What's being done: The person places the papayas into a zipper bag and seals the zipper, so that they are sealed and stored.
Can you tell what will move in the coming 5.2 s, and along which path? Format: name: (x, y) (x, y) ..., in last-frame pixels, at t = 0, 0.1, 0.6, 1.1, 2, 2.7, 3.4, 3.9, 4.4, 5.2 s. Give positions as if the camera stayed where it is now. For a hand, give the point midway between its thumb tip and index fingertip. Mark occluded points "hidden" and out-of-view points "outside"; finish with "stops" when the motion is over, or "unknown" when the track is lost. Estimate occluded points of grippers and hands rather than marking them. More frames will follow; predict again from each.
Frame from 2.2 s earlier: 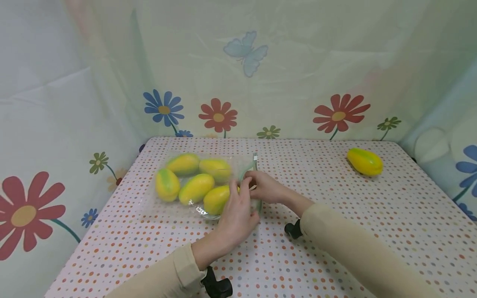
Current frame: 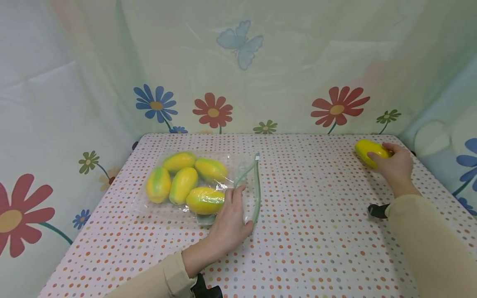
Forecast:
yellow-green papaya: (372, 153) (372, 153) (379, 152) (354, 157) (275, 185) (249, 184) (233, 178) (229, 181) (234, 179) (234, 179)
left hand: (259, 203) (259, 203) (258, 203) (258, 203) (260, 203) (261, 205) (265, 207) (265, 209) (266, 213) (280, 222)
right hand: (391, 148) (392, 150) (396, 155) (375, 155) (295, 182) (267, 183) (255, 186) (257, 188) (276, 171) (271, 154)

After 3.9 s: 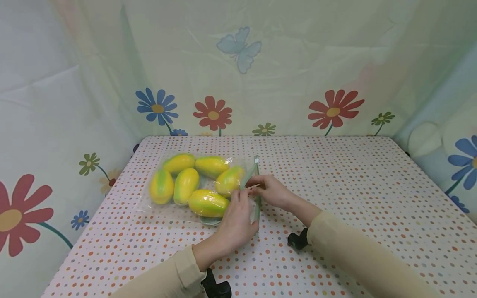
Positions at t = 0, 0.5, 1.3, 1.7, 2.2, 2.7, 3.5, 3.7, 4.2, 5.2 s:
clear zipper bag with green seal: (201, 187) (202, 187) (206, 188) (208, 192) (213, 194) (213, 194) (214, 191) (213, 190) stops
left hand: (264, 208) (266, 211) (279, 221) (262, 159) (266, 152) (267, 152) (264, 145) (263, 143) (262, 142) (229, 144)
right hand: (257, 188) (275, 172) (270, 156) (269, 154) (270, 154) (269, 153) (275, 190) (276, 205) (281, 225) (268, 148)

